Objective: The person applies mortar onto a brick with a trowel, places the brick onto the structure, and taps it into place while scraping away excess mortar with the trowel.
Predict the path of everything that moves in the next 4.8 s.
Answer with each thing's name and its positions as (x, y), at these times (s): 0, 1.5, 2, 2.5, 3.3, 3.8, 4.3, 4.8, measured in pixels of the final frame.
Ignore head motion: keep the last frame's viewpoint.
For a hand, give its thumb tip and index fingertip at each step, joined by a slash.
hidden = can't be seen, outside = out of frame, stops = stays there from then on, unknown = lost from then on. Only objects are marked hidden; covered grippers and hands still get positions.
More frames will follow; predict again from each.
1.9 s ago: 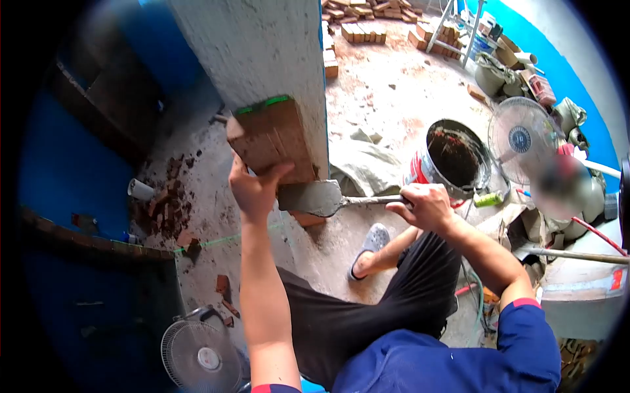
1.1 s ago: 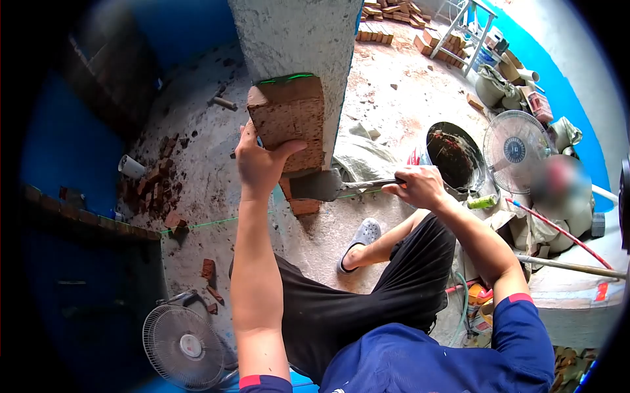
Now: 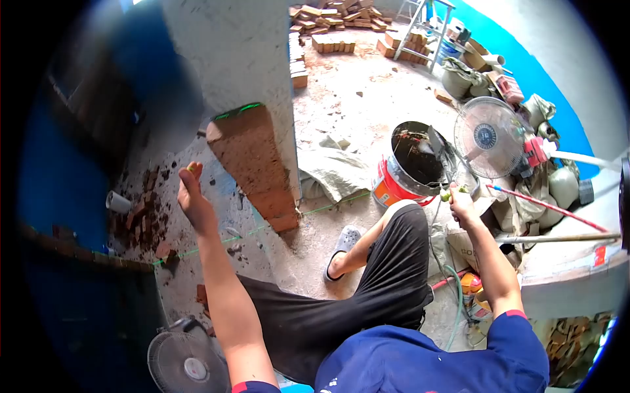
metal brick trowel: (444, 165) (323, 201) (441, 166) (356, 189) (225, 238) (221, 234) (222, 232) (240, 218)
left hand: (183, 170)/(195, 161) (259, 166)/(233, 148) (241, 164)/(224, 148) (149, 210)/(162, 205) (129, 241)/(143, 234) (129, 244)/(143, 235) (131, 241)/(145, 232) (132, 237)/(148, 229)
right hand: (455, 182)/(452, 202) (346, 239)/(346, 257) (444, 193)/(443, 200) (375, 280)/(376, 289) (236, 269)/(244, 276) (226, 266)/(235, 275) (222, 271)/(229, 280) (261, 293)/(266, 292)

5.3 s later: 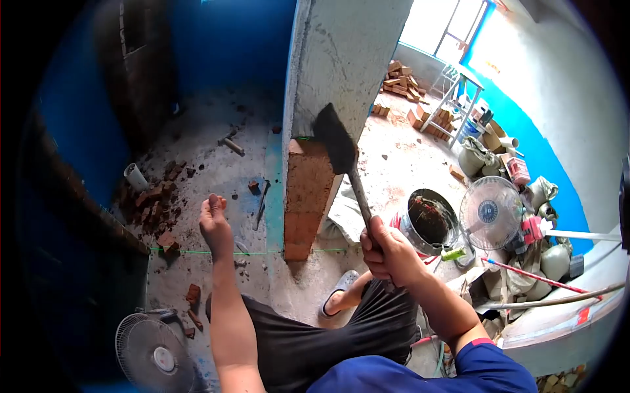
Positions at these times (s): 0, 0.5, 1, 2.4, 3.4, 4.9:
metal brick trowel: (352, 172) (369, 181) (375, 221) (350, 235) (267, 218) (350, 264)
left hand: (210, 195)/(221, 200) (239, 186)/(241, 191) (297, 190)/(274, 156) (310, 184)/(289, 156) (281, 224)/(299, 217) (275, 230)/(283, 235)
right hand: (381, 217)/(371, 248) (379, 225)/(374, 255) (391, 254)/(387, 278) (370, 261)/(370, 282) (292, 240)/(286, 224) (390, 277)/(378, 263)

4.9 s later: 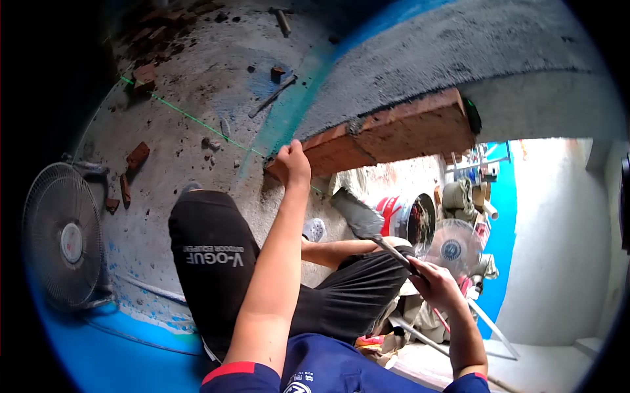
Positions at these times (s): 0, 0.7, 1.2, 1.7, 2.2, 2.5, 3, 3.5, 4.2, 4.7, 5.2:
metal brick trowel: (376, 238) (335, 204) (339, 203) (338, 196) (344, 200) (369, 232) (385, 234) (388, 209) (384, 214) (377, 188) (412, 192)
left hand: (299, 140)/(303, 150) (355, 174)/(345, 158) (356, 173)/(346, 156) (358, 173)/(347, 156) (354, 174)/(347, 158) (351, 153)/(343, 150) (399, 144)/(397, 107) (400, 145)/(400, 111) (395, 133)/(395, 108) (406, 129)/(392, 102) (399, 46)/(356, 59)
right hand: (410, 276)/(408, 256) (366, 228)/(362, 214) (369, 232)/(364, 218) (372, 225)/(366, 215) (376, 232)/(372, 220) (404, 268)/(400, 255) (408, 273)/(410, 272) (408, 249)/(406, 252) (409, 245)/(414, 244) (409, 219)/(415, 222) (431, 235)/(432, 234)

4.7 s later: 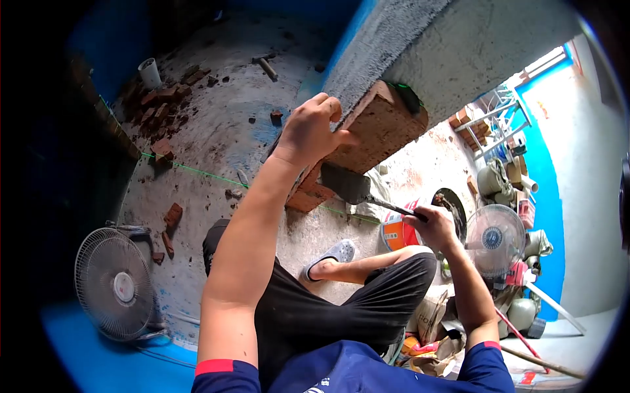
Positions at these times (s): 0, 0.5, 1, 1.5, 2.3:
metal brick trowel: (368, 197) (394, 192) (474, 196) (286, 190) (302, 185)
left hand: (356, 136)/(332, 118) (297, 76)/(282, 99) (256, 86)/(255, 95) (189, 97)/(190, 107) (178, 110)/(179, 117)
right hand: (407, 219)/(417, 220) (425, 229)/(430, 228) (425, 279)/(417, 274) (267, 231)/(270, 241) (279, 256)/(278, 262)

